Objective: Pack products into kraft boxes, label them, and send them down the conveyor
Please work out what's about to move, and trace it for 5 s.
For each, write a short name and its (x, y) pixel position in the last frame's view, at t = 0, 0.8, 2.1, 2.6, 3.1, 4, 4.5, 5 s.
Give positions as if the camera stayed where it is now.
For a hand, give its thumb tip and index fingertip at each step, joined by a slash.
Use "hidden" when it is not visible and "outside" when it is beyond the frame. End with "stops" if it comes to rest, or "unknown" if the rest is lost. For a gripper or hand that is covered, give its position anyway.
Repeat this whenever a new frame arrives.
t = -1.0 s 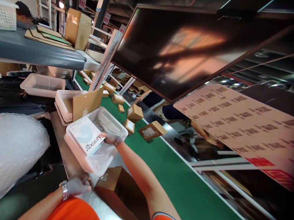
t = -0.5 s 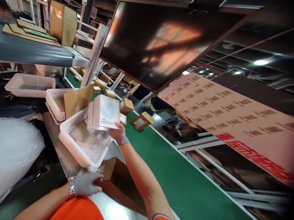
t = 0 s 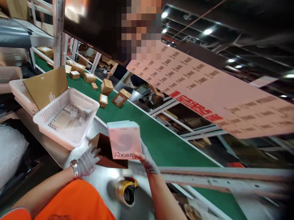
stack of white Sbeauty product boxes: (96, 120) (123, 154) hidden (110, 158) (110, 158) (110, 158) (110, 158) hidden
clear bubble wrap pouch: (73, 129) (73, 129) (73, 129) (80, 114) (77, 120) (65, 122) (76, 136) (91, 155)
small jar with pale pink lid: hidden hidden hidden hidden hidden (81, 103) (92, 139) (107, 165)
left hand: (96, 168)/(101, 158) (95, 158)/(99, 152) unknown

